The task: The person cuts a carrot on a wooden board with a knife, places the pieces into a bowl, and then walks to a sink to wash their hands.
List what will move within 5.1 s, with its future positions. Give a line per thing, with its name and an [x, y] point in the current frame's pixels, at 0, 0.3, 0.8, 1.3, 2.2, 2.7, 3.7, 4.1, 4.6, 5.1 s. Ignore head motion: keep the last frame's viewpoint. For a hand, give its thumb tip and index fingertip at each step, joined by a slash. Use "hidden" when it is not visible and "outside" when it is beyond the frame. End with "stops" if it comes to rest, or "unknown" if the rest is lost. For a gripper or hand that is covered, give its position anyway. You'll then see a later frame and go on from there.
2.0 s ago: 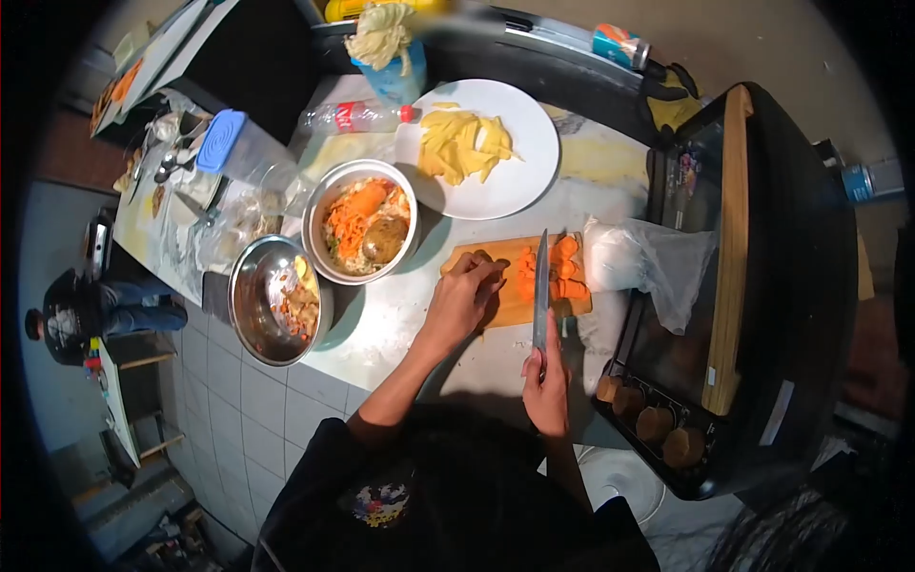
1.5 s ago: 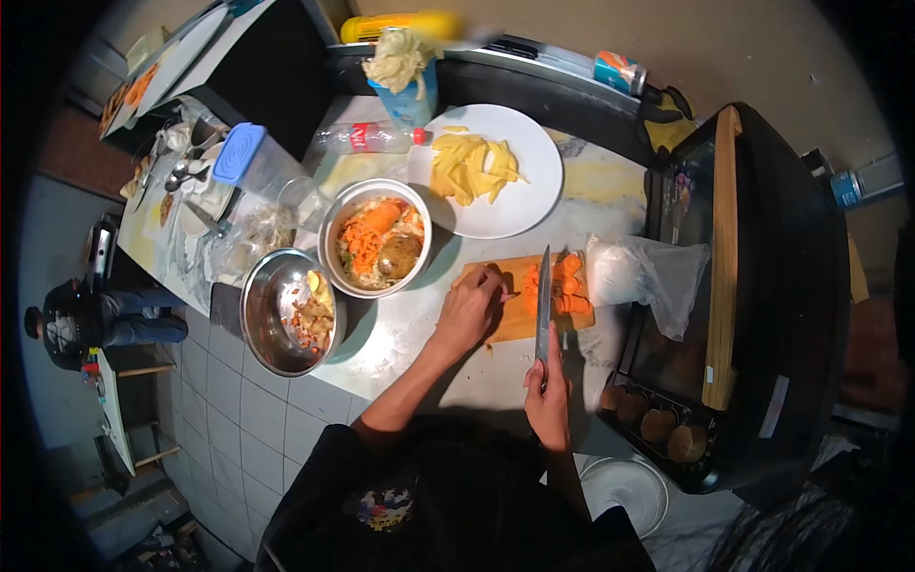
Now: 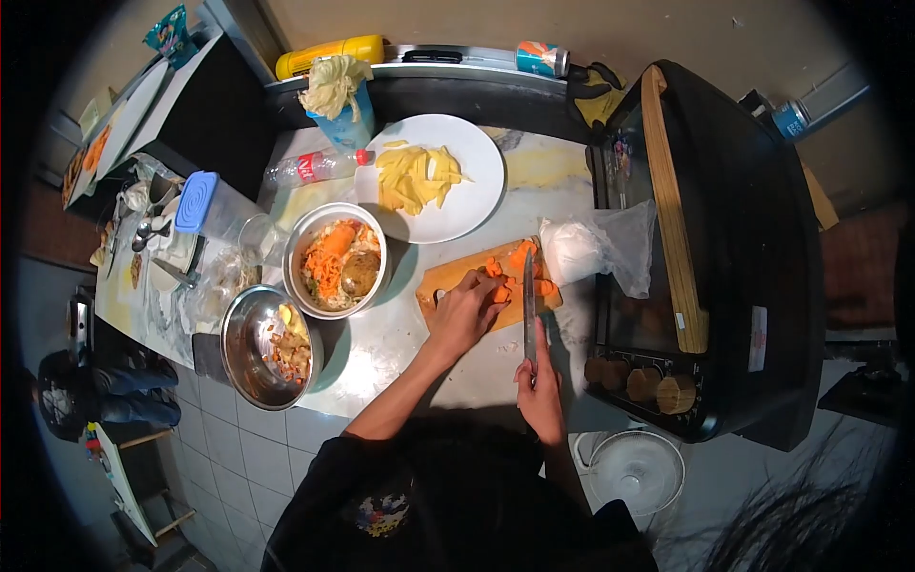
kitchen knife: [529, 317] [524, 317] [501, 323] [482, 322] [513, 312] [520, 312] [476, 311] [472, 309] stops
small carrot piece: [502, 293] [503, 291] [455, 287] [457, 290] [473, 274] [482, 283] [457, 294] stops
left hand: [500, 306]/[500, 283] [499, 300]/[498, 288] [447, 279]/[453, 276] [456, 297]/[459, 282] [465, 279]/[471, 266] [483, 292]/[484, 278] [453, 299]/[453, 288] [452, 303]/[457, 289] [450, 296]/[454, 282] [452, 297]/[459, 289]
right hand: [529, 366]/[543, 319] [526, 365]/[539, 318] [509, 370]/[518, 324] [496, 367]/[493, 325] [513, 361]/[525, 317] [518, 358]/[533, 316] [485, 368]/[486, 319] [486, 369]/[484, 315] [491, 363]/[486, 310] [489, 359]/[484, 309]

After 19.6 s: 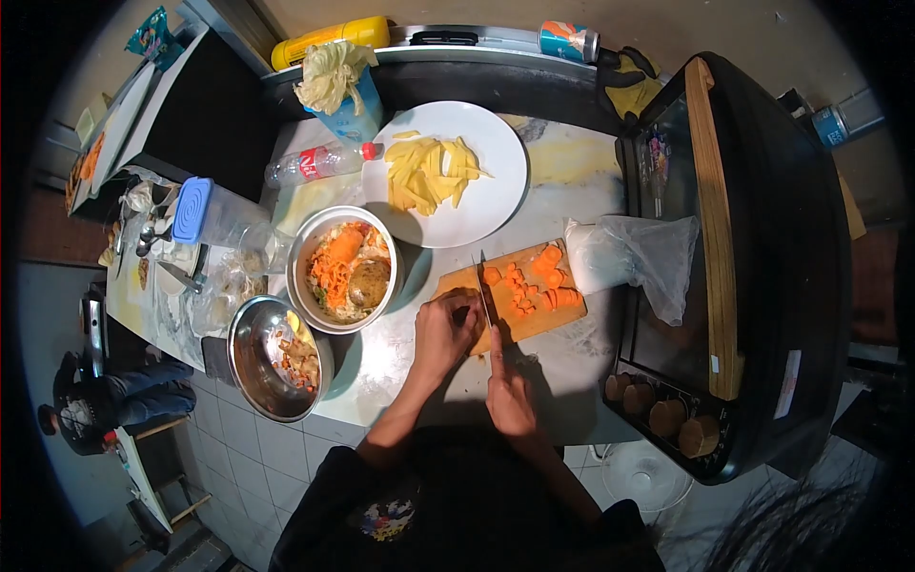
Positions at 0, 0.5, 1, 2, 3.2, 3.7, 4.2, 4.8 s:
right hand: [493, 386]/[498, 328] [500, 381]/[502, 322] [514, 391]/[514, 339] [510, 385]/[512, 330] stops

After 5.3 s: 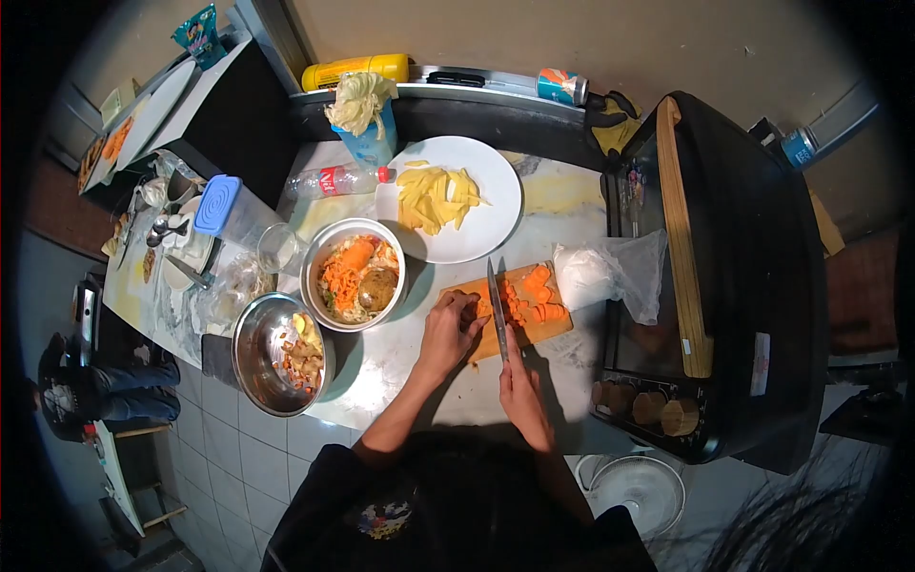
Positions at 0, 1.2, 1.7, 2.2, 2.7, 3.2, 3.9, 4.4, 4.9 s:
kitchen knife: [499, 322] [500, 311] [371, 293] [365, 291] [379, 296] [523, 329] [539, 343] [532, 338] [493, 332]
left hand: [480, 319]/[475, 298] [402, 284]/[403, 282] [340, 284]/[339, 275] [338, 278]/[345, 269] [333, 272]/[335, 261] [377, 279]/[376, 272] [503, 328]/[501, 313] [501, 327]/[499, 319] [465, 306]/[464, 300]
right hand: [504, 367]/[512, 326] [506, 357]/[512, 314] [398, 333]/[382, 288] [389, 332]/[376, 285] [399, 345]/[388, 290] [527, 373]/[533, 328] [535, 387]/[547, 350] [530, 386]/[543, 345] [498, 382]/[504, 340]

